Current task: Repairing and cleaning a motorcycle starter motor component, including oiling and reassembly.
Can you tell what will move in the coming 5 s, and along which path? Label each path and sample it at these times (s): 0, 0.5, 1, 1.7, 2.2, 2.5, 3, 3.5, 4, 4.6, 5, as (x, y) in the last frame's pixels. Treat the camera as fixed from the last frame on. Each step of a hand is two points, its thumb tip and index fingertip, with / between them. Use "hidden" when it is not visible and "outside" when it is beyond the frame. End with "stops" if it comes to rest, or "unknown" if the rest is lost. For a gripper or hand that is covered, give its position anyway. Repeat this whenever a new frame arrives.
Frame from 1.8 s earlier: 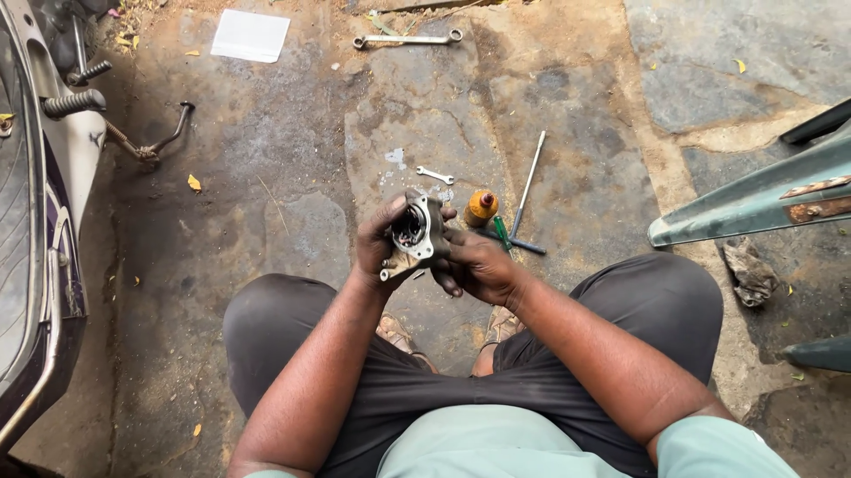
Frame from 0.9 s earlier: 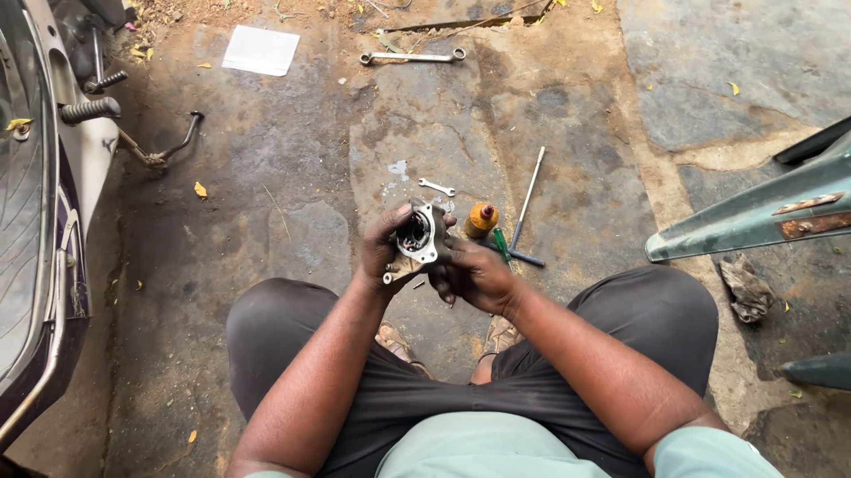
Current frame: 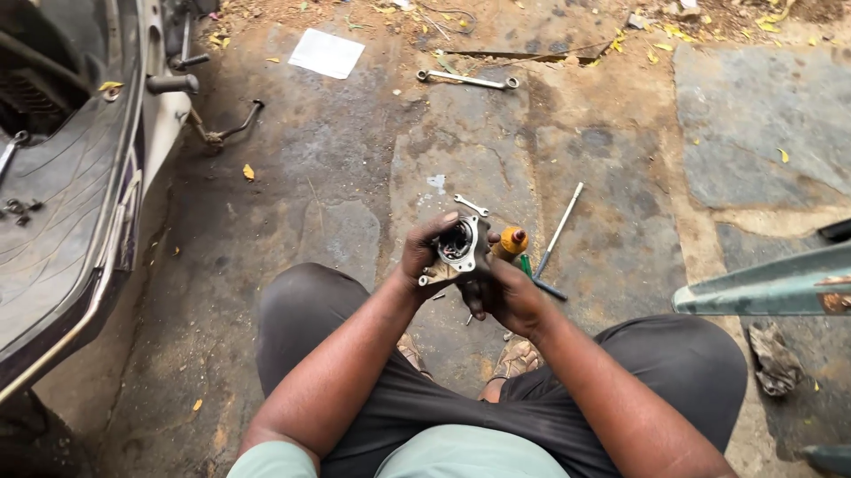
metal starter motor housing: (456, 248) (457, 246) (454, 243) (450, 243) (452, 242) (454, 243) (458, 244) (467, 227) (482, 223) stops
left hand: (448, 214)/(481, 221) (449, 214)/(481, 220) (447, 211)/(477, 218) (444, 209)/(472, 214) (444, 209)/(476, 217) (449, 212)/(481, 220) (446, 211)/(483, 218) (453, 194)/(484, 205) (469, 194)/(494, 199) (468, 189)/(491, 199) (469, 193)/(496, 206)
right hand: (484, 252)/(469, 268) (483, 257)/(467, 269) (481, 254)/(463, 260) (479, 258)/(462, 265) (482, 252)/(464, 259) (482, 253)/(463, 257) (484, 254)/(467, 267) (487, 254)/(471, 241) (491, 245)/(471, 252) (502, 233)/(480, 241) (505, 240)/(489, 246)

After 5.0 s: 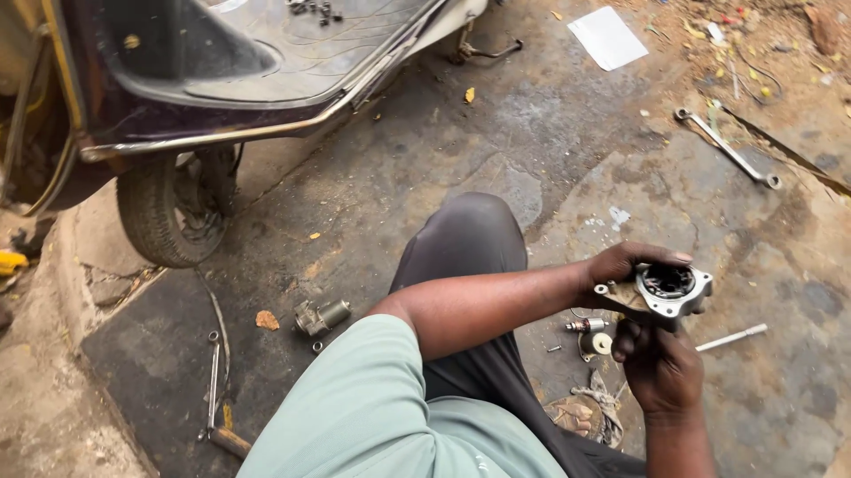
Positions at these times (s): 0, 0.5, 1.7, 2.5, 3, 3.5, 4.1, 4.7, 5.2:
metal starter motor housing: (662, 289) (654, 278) (648, 327) (634, 330) (591, 334) (599, 339) (606, 318) (606, 303) (605, 309)
left hand: (683, 260)/(697, 291) (674, 246)/(695, 274) (687, 300)/(686, 308) (688, 273)/(673, 315) (675, 316)/(637, 332) (684, 322)/(647, 337) (660, 283)/(643, 315) (671, 268)/(654, 311) (676, 275)/(661, 318)
right hand: (670, 323)/(648, 315) (660, 308)/(632, 309) (652, 324)/(627, 309) (628, 326)/(620, 305) (576, 333)/(572, 316) (587, 331)/(578, 319) (603, 331)/(589, 323) (613, 320)/(584, 323) (606, 324)/(582, 320)

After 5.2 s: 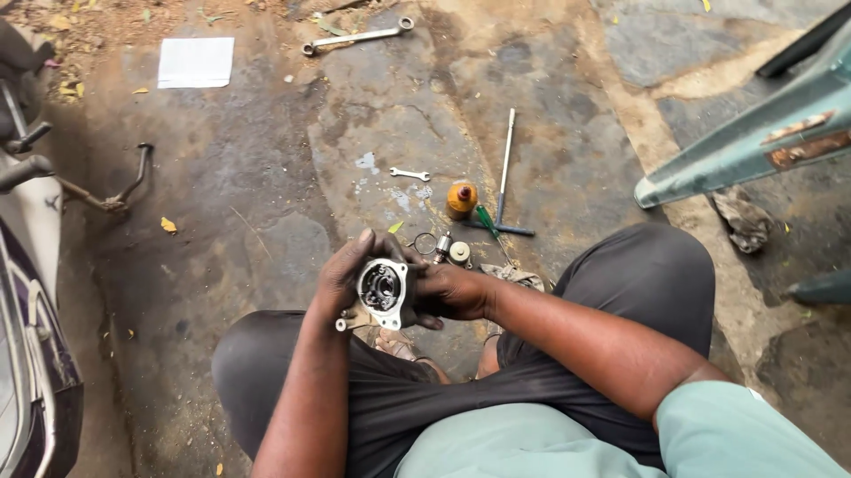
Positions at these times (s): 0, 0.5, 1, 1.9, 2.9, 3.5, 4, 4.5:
metal starter motor housing: (380, 292) (379, 294) (374, 287) (394, 282) (408, 287) (396, 256) (359, 234) (363, 228)
left hand: (365, 231)/(400, 261) (359, 232)/(396, 261) (353, 229)/(392, 257) (367, 229)/(393, 246) (378, 227)/(411, 255) (353, 222)/(387, 233) (303, 217)/(342, 209) (314, 204)/(347, 207)
right hand: (404, 286)/(394, 301) (402, 280)/(389, 301) (405, 288)/(399, 301) (415, 292)/(407, 304) (416, 286)/(396, 279) (421, 264)/(415, 269) (443, 239)/(451, 230) (444, 259)/(440, 253)

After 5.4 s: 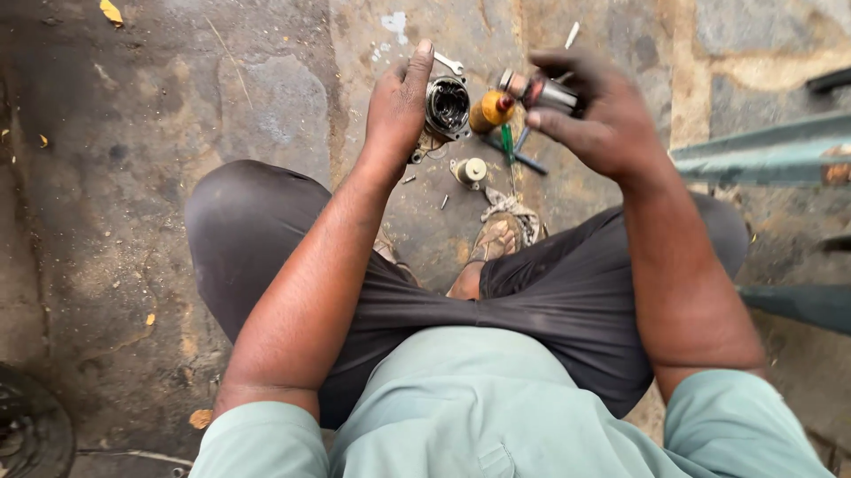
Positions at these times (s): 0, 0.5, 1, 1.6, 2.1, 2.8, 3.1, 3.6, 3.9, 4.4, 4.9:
metal starter motor housing: (445, 109) (463, 126) (465, 126) (462, 119) (460, 120) (447, 113) (438, 113) (443, 125) (445, 124) (432, 123) (432, 124)
copper-wound motor armature: (545, 93) (503, 126) (494, 125) (492, 119) (489, 117) (504, 107) (492, 120) (477, 142) (477, 135) (472, 120) (473, 120)
left hand: (423, 46)/(427, 72) (451, 66)/(447, 87) (452, 67)/(447, 88) (447, 61)/(442, 91) (453, 66)/(440, 90) (404, 54)/(431, 72) (431, 52)/(440, 67) (448, 77)/(443, 88) (448, 72)/(440, 88) (419, 60)/(443, 79) (417, 65)/(436, 80)
right hand: (529, 113)/(532, 65) (487, 151)/(502, 110) (479, 151)/(495, 109) (479, 145)/(489, 108) (473, 142)/(485, 97) (485, 131)/(507, 88) (466, 141)/(484, 95) (459, 151)/(474, 125) (459, 149)/(480, 117) (484, 138)/(482, 102) (489, 127)/(507, 75)

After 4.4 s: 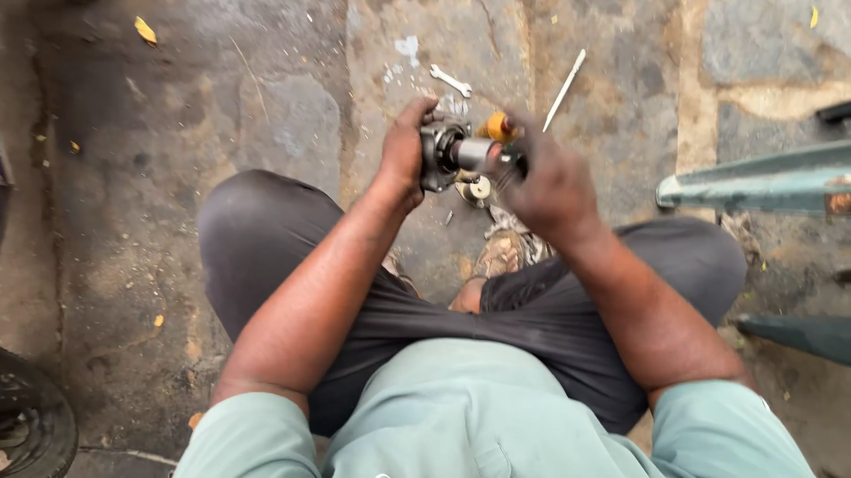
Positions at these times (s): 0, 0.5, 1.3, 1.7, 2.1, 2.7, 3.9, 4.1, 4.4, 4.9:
right hand: (487, 171)/(484, 138) (491, 161)/(509, 114) (497, 153)/(515, 109) (514, 139)/(519, 104) (492, 157)/(508, 115) (492, 174)/(508, 123) (491, 163)/(515, 98) (513, 153)/(531, 89) (522, 137)/(528, 95) (512, 147)/(524, 105)

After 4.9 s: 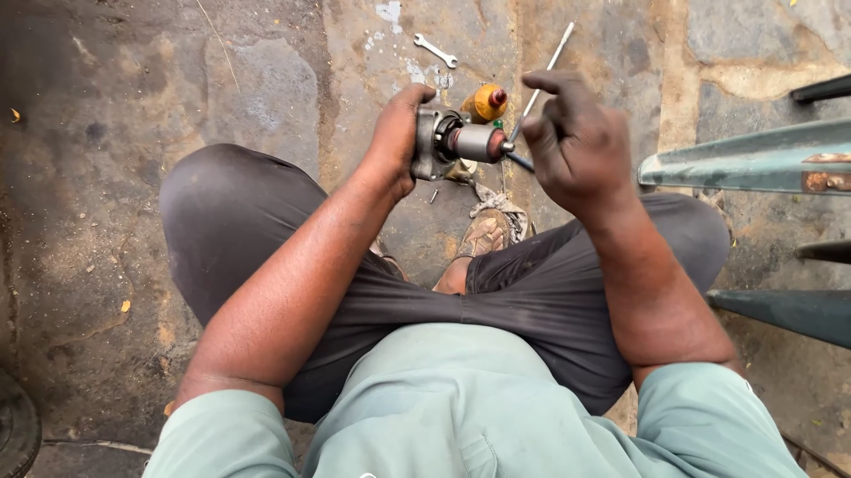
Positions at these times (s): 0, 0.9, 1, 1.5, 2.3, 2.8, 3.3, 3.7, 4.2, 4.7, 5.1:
metal starter motor housing: (433, 143) (441, 109) (431, 104) (441, 112) (416, 119) (432, 121) (446, 135) (449, 137) (448, 138) stops
copper-wound motor armature: (476, 142) (443, 37) (417, 31) (460, 58) (433, 75) (455, 72) (484, 98) (488, 98) (488, 102) (489, 104) (493, 108)
yellow oil bottle with red nozzle: (484, 104) (484, 104) (484, 104) (484, 104) (527, 31) outside (528, 12) (525, 18) (526, 21) (528, 20) (546, 13)
left hand: (429, 88)/(441, 105) (390, 36)/(454, 60) (388, 43)/(441, 66) (401, 56)/(441, 60) (375, 60)/(419, 70) (403, 61)/(432, 84) (431, 72)/(449, 90) (435, 70)/(457, 88) (435, 73)/(454, 86) (436, 74)/(457, 86) (442, 79)/(464, 87)
right hand: (509, 131)/(524, 85) (473, 142)/(479, 120) (461, 161)/(451, 153) (454, 177)/(460, 175) (468, 136)/(487, 119) outside (564, 9)/outside (533, 38)/outside (533, 46)/outside (530, 55)/outside (546, 47)/outside

